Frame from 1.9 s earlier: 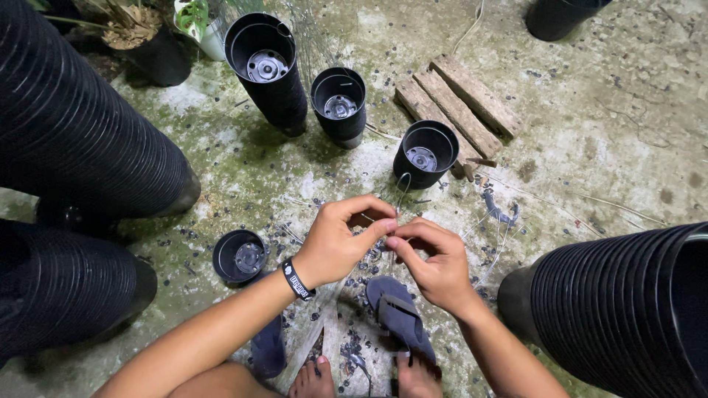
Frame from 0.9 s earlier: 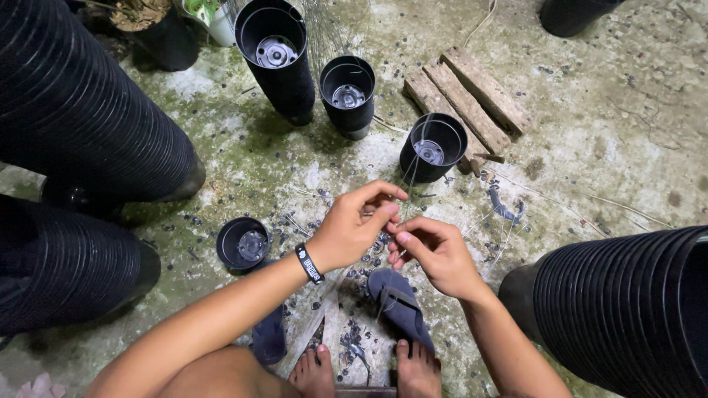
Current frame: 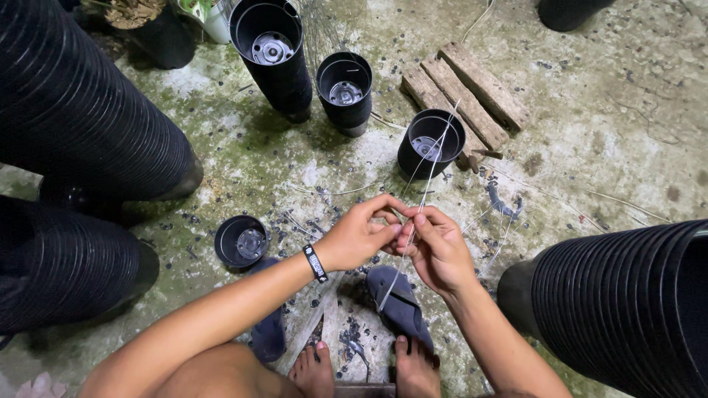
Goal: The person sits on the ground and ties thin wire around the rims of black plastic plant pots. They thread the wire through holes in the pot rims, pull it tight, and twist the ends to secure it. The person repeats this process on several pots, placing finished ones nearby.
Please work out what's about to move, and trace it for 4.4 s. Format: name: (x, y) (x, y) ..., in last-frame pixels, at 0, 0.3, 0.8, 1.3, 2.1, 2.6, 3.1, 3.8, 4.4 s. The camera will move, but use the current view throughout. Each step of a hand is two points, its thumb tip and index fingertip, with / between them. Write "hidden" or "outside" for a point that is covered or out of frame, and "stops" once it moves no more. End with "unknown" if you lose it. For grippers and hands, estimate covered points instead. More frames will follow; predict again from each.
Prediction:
thin wire hanger with hook: (420, 210) (417, 220) (382, 238) (385, 237) (385, 238) (386, 242) (383, 237) (369, 222) (369, 210)
left hand: (397, 228)/(407, 216) (369, 212)/(381, 204) (385, 226)/(392, 215) (383, 228)/(385, 229) (383, 228)/(385, 228) (389, 228)/(389, 225) (384, 226)/(384, 218) (366, 201)/(369, 191) (355, 185)/(359, 182)
right hand: (422, 218)/(409, 215) (414, 234)/(404, 233) (393, 252)/(383, 249) (393, 253)/(383, 250) (399, 263)/(387, 259) (393, 269)/(381, 266) (393, 259)/(387, 250) (388, 274)/(385, 276) (424, 276)/(415, 278)

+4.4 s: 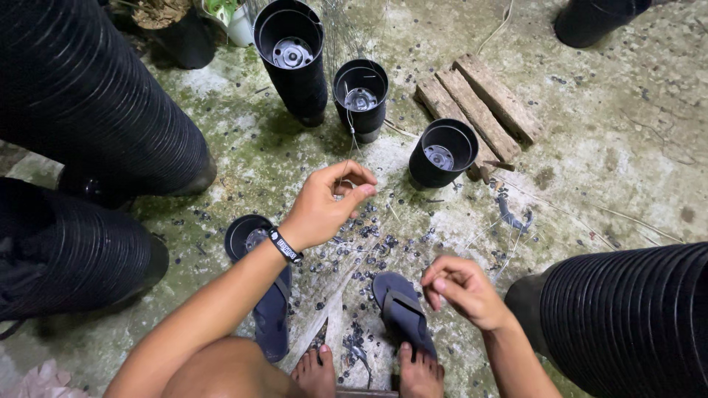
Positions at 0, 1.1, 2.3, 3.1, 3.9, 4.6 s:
thin wire hanger with hook: (382, 216) (400, 224) (408, 227) (397, 220) (413, 236) (413, 233)
left hand: (370, 190)/(373, 187) (384, 210)/(395, 196) (393, 212)/(400, 205) (401, 206)/(408, 200) (406, 247)/(405, 237) (408, 241)/(402, 233)
right hand: (433, 284)/(424, 285) (428, 250)/(416, 246) (426, 254)/(416, 245) (398, 253)/(395, 252) (423, 245)/(426, 238) (426, 237)/(422, 233)

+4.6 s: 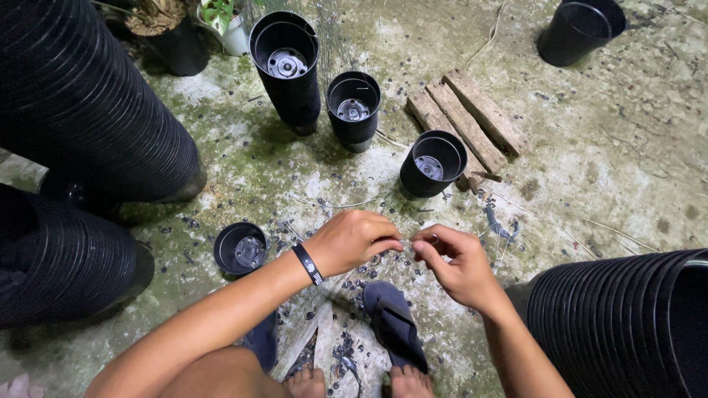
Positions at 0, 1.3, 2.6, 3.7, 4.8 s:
thin wire hanger with hook: (406, 241) (392, 229) (399, 234) (418, 231) (385, 235)
left hand: (401, 248)/(396, 240) (390, 226)/(400, 209) (390, 238)/(407, 210) (368, 256)/(376, 245) (381, 222)/(388, 219)
right hand: (418, 245)/(415, 241) (389, 249)/(388, 251) (402, 248)/(401, 251) (409, 249)/(408, 251) (390, 263)/(387, 264)

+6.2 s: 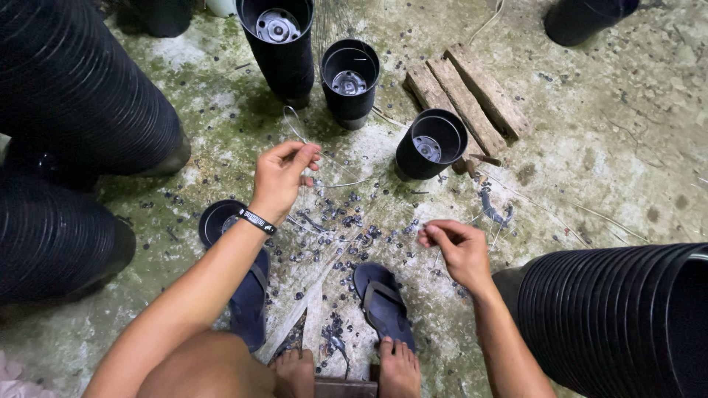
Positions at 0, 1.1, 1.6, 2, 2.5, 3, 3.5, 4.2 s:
thin wire hanger with hook: (360, 190) (395, 211) (397, 216) (393, 212) (414, 180) (360, 180) (391, 192) (371, 170)
left hand: (310, 149)/(318, 152) (387, 215)/(393, 206) (391, 223)/(392, 216) (387, 214)/(387, 210) (328, 227)/(347, 250) (279, 239)/(275, 265) (299, 243)/(281, 238) (282, 212)/(263, 208)
right hand: (432, 231)/(424, 230) (398, 221)/(398, 207) (399, 228)/(398, 218) (398, 216)/(394, 214) (473, 151)/(469, 155) (434, 145)/(431, 152) (446, 165)/(444, 173) (428, 146)/(424, 154)

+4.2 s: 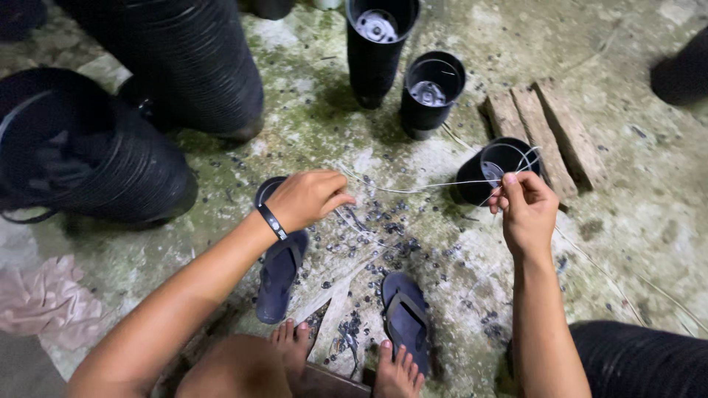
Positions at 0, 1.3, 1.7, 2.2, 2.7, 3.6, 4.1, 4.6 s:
thin wire hanger with hook: (442, 185) (435, 205) (518, 149) (547, 153) (479, 202) (446, 221) (414, 255) (412, 274)
small black plastic pot: (272, 192) (283, 185) (333, 179) (370, 222) (340, 243) stops
left hand: (352, 201)/(336, 193) (285, 210)/(287, 204) (320, 215)/(324, 206) (347, 223)/(349, 212) (344, 281)/(345, 272) (338, 240)/(346, 242) (330, 223)/(339, 223) (325, 228)/(330, 229)
right hand: (508, 175)/(502, 182) (457, 203)/(452, 202) (579, 161)/(570, 168) (604, 168)/(595, 177) (490, 199)/(488, 201) (466, 207)/(450, 201) (421, 255)/(413, 257) (412, 285)/(414, 301)

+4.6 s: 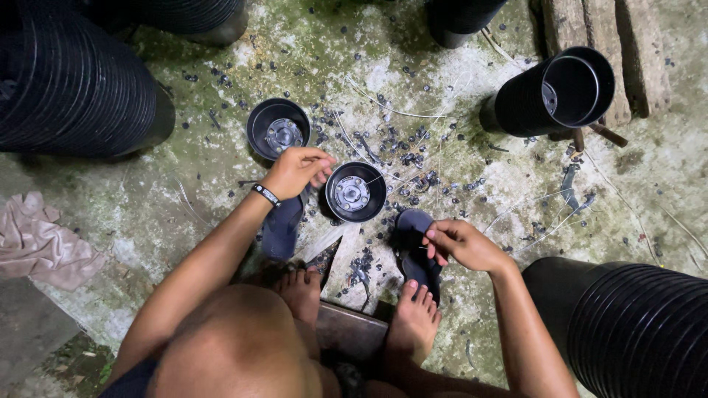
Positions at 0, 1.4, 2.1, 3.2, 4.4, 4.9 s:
thin wire hanger with hook: (429, 221) (480, 158) (463, 158) (431, 167) (432, 177) (368, 202)
small black plastic pot: (355, 191) (374, 209) (383, 221) (383, 215) (387, 209) (381, 209)
left hand: (327, 163)/(333, 163) (357, 181)/(364, 175) (369, 190)/(379, 183) (368, 183)/(377, 177) (364, 178)/(370, 175) (363, 179)/(371, 174)
right hand: (429, 235)/(430, 249) (439, 216)/(438, 220) (423, 233)/(423, 231) (422, 234)/(422, 238) (436, 222)/(432, 218) (422, 233)/(422, 230)

